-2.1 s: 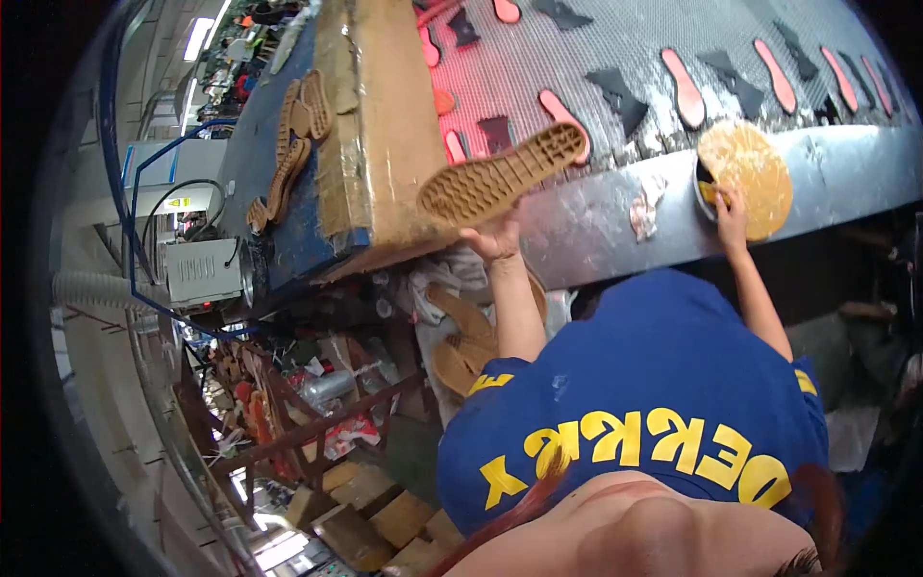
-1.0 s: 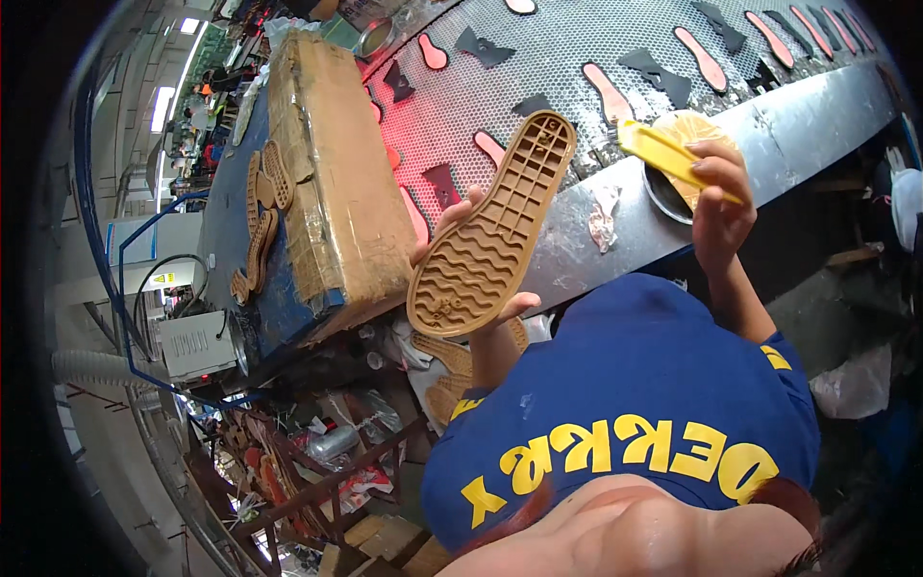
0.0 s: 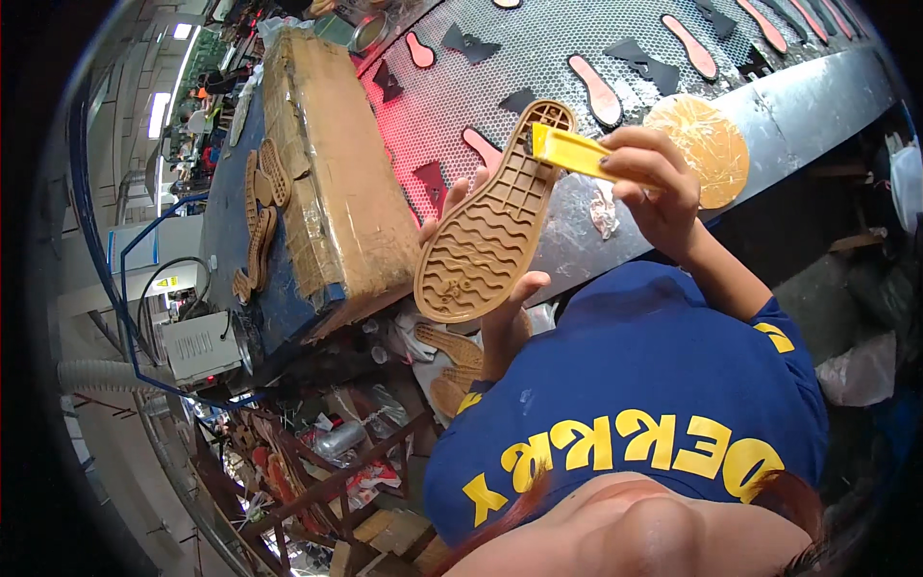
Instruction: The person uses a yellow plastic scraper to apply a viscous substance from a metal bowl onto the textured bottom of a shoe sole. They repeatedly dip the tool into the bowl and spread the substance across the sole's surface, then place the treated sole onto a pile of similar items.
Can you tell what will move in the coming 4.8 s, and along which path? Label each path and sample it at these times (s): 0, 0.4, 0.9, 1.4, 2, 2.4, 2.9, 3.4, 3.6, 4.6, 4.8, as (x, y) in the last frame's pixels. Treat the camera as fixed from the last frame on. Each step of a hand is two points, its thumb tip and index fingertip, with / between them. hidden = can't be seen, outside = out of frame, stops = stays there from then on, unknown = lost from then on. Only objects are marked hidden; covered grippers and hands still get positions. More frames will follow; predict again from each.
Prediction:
yellow plastic scraper: (577, 153) (553, 170) (543, 187) (512, 249) (504, 269) (503, 263) (516, 280) (597, 153) (571, 167) (536, 212) (529, 208)
tan rubber shoe sole: (493, 219) (497, 219) (502, 217) (509, 205) (524, 202) (528, 205) (542, 214) (488, 222) (500, 230) (525, 230) (522, 228)
left hand: (553, 292)/(489, 186) (560, 299)/(483, 191) (571, 276)/(501, 180) (450, 220)/(470, 168) (461, 212)/(485, 172) (529, 242)/(485, 185) (524, 242)/(494, 188) (412, 227)/(438, 172) (429, 183)/(489, 146) (474, 163)/(524, 146) (468, 166)/(520, 156)
right hand: (605, 191)/(609, 158) (582, 213)/(589, 180) (567, 239)/(575, 202) (548, 307)/(547, 263) (546, 322)/(541, 287) (549, 317)/(539, 278) (572, 315)/(561, 285) (618, 152)/(624, 132) (598, 178)/(595, 151) (541, 214)/(526, 209) (543, 209)/(519, 203)

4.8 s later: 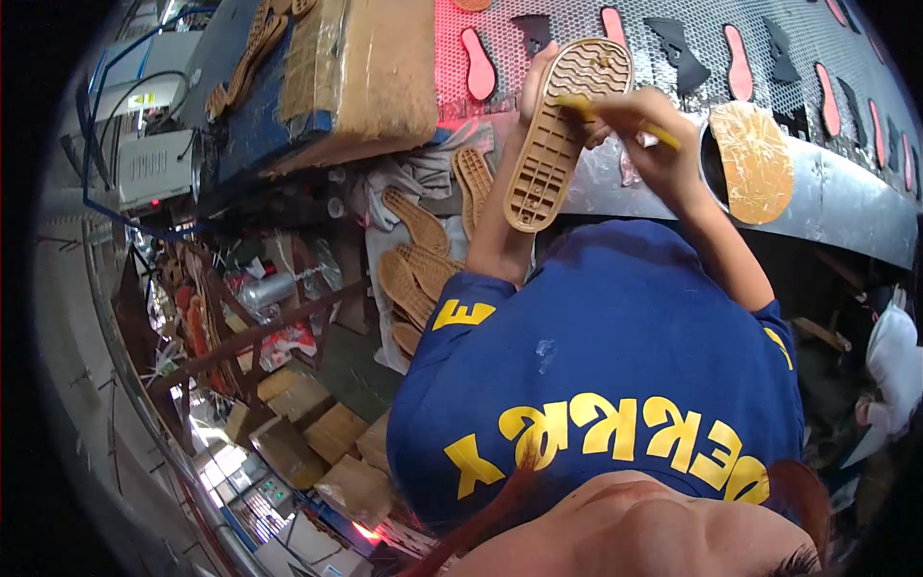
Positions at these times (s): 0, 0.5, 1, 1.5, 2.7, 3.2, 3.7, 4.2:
yellow plastic scraper: (606, 115) (577, 160) (706, 143) (720, 158) (721, 181) (713, 167) (733, 143) (706, 69)
tan rubber shoe sole: (561, 133) (559, 122) (561, 90) outside stops
tan rubber shoe sole: (475, 188) (475, 188) (475, 188) (475, 188) (518, 171) (510, 145) (555, 111) (642, 121)
left hand: (546, 42)/(614, 63) (552, 54)/(599, 59) (514, 88)/(554, 77) (595, 75)/(588, 69) (491, 183)/(490, 161) (512, 139)/(502, 137) (536, 113)/(566, 114) (575, 127)/(631, 113)
right hand: (616, 125)/(601, 105) (580, 161)/(566, 151) (718, 146)/(714, 132) (735, 162)/(732, 149) (723, 182)/(726, 175) (716, 173)/(718, 165) (746, 157)/(745, 147) (715, 106)/(727, 94)

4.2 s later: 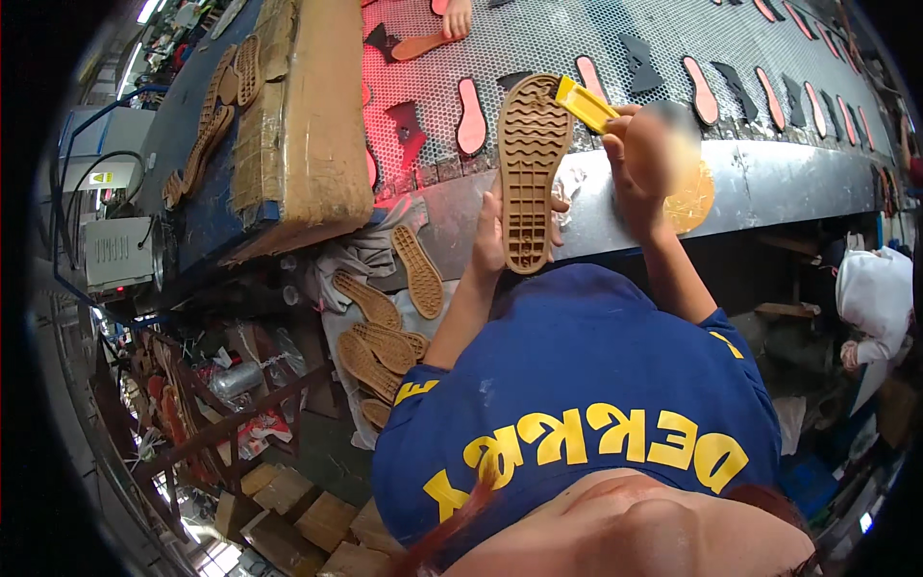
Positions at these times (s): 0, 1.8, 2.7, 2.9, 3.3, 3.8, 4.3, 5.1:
yellow plastic scraper: (588, 107) (535, 175) (519, 244) (522, 249) (540, 249) (627, 174) (624, 165) (618, 147)
tan rubber shoe sole: (531, 170) (523, 171) (505, 178) (517, 185) (539, 197) (484, 149) (432, 187) (491, 183)
left hand: (484, 188)/(534, 164) (448, 178)/(522, 162) (436, 173)/(513, 160) (443, 171)/(520, 162) (459, 168)/(538, 168) (467, 183)/(503, 154) (485, 196)/(421, 140) (511, 234)/(442, 160)
right hand: (602, 137)/(611, 123) (554, 206)/(560, 180) (551, 271)/(554, 248) (562, 267)/(560, 248) (581, 244)/(577, 241) (649, 178)/(643, 174) (634, 203)/(629, 191) (648, 162)/(642, 146)

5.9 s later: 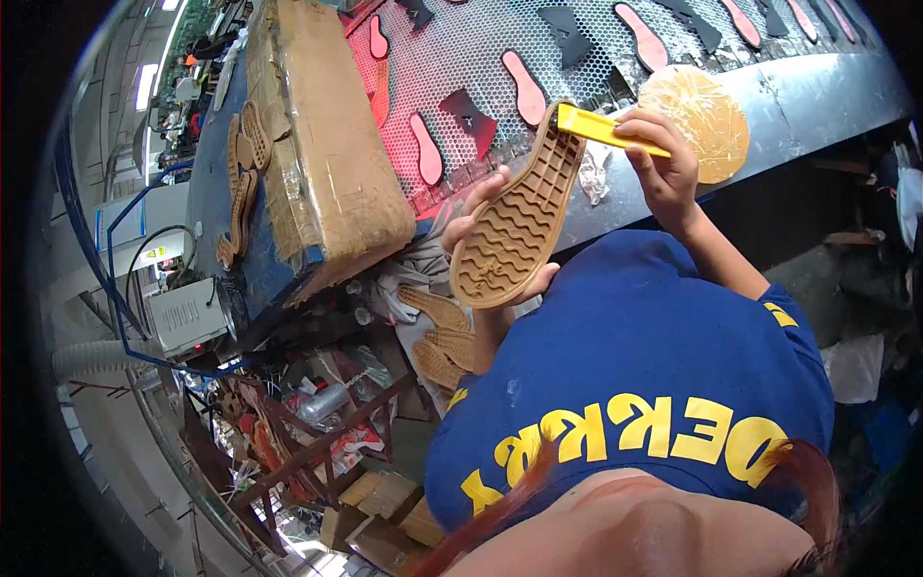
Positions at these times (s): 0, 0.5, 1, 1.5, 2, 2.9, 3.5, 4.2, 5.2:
yellow plastic scraper: (598, 128) (580, 155) (548, 171) (513, 201) (510, 217) (572, 135) (569, 127) (570, 97) (534, 130)
tan rubber shoe sole: (519, 211) (509, 196) (512, 179) (515, 160) (533, 162) (498, 175) (482, 189) (497, 188) (503, 180)
left hand: (565, 269)/(473, 214) (546, 250)/(453, 194) (564, 221)/(465, 175) (453, 182)/(484, 132) (475, 183)/(509, 137) (447, 202)/(449, 152) (445, 175)/(482, 148) (441, 179)/(513, 131) (452, 151)/(524, 124)
right hand: (624, 146)/(621, 128) (604, 182)/(603, 157) (566, 213)/(574, 181) (534, 258)/(538, 216) (545, 272)/(539, 231) (594, 134)/(611, 118) (592, 119)/(581, 109) (577, 104)/(573, 86) (544, 137)/(524, 127)

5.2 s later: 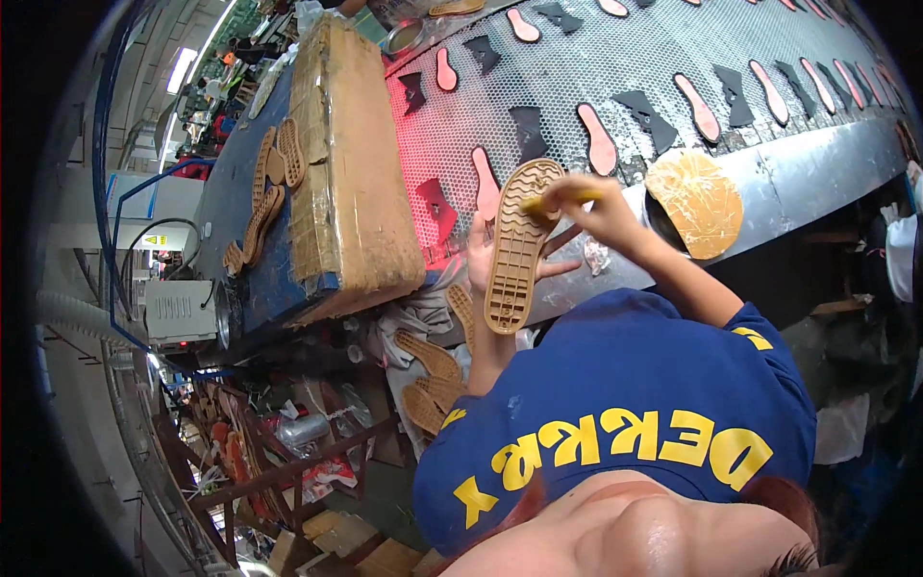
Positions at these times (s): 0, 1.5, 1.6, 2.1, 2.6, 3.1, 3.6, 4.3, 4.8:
yellow plastic scraper: (555, 201) (538, 266) (536, 253) (579, 182) (576, 181) (558, 193) (592, 189) (559, 196) (527, 203)
tan rubber shoe sole: (521, 242) (543, 226) (541, 230) (541, 227) (551, 232) (559, 233) (481, 235) (405, 302) (425, 281)
crumpled white rag: (596, 255) (596, 255) (596, 255) (596, 255) (596, 255) (596, 255) (596, 255) (579, 231) (502, 206)
left hand: (479, 209)/(545, 194) (483, 201)/(550, 184) (483, 206)/(546, 191) (480, 217)/(544, 192) (503, 218)/(549, 199) (511, 220)/(556, 206) (431, 246)/(466, 206) (425, 296)/(372, 297) (448, 243)/(404, 237)
right hand: (562, 208)/(548, 197) (538, 270)/(531, 259) (540, 255)/(533, 246) (579, 179)/(576, 168) (579, 184)/(573, 175) (581, 188)/(569, 180) (596, 184)/(589, 181) (583, 203)/(592, 196) (508, 208)/(514, 196)

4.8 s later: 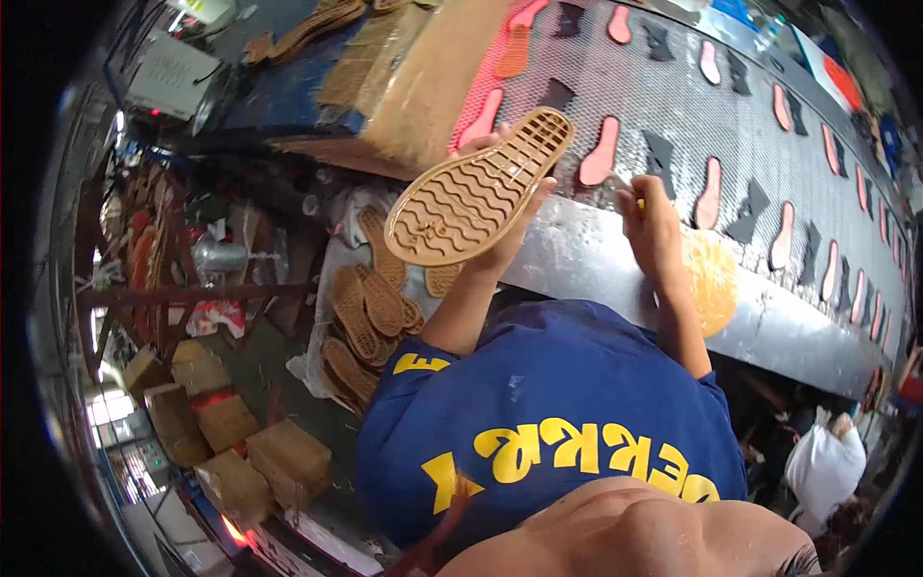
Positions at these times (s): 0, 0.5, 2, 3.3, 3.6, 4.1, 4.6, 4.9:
yellow plastic scraper: (639, 203) (668, 218) hidden (706, 272) (708, 303) (693, 294) (715, 271) (744, 255)
tan rubber shoe sole: (473, 192) (554, 202) (550, 156) (617, 82) stops
tan rubber shoe sole: (441, 278) (441, 278) (441, 278) (460, 229) (496, 214) (552, 198) (619, 212) (661, 230)
crumpled white rag: (617, 188) (630, 190) (624, 230) (608, 246) stops
left hand: (546, 179)/(507, 139) (604, 187)/(577, 141) (582, 170)/(552, 128) (472, 264)/(440, 237) (483, 205)/(474, 200) (531, 214)/(532, 208) (583, 217)/(607, 219) (612, 228)/(645, 244)
right hand: (618, 192)/(632, 187) (640, 188)/(646, 173) (637, 230)/(643, 220) (723, 269)/(714, 266) (709, 304)/(715, 298) (690, 295)/(695, 291) (728, 288)/(723, 278) (750, 279)/(751, 263)

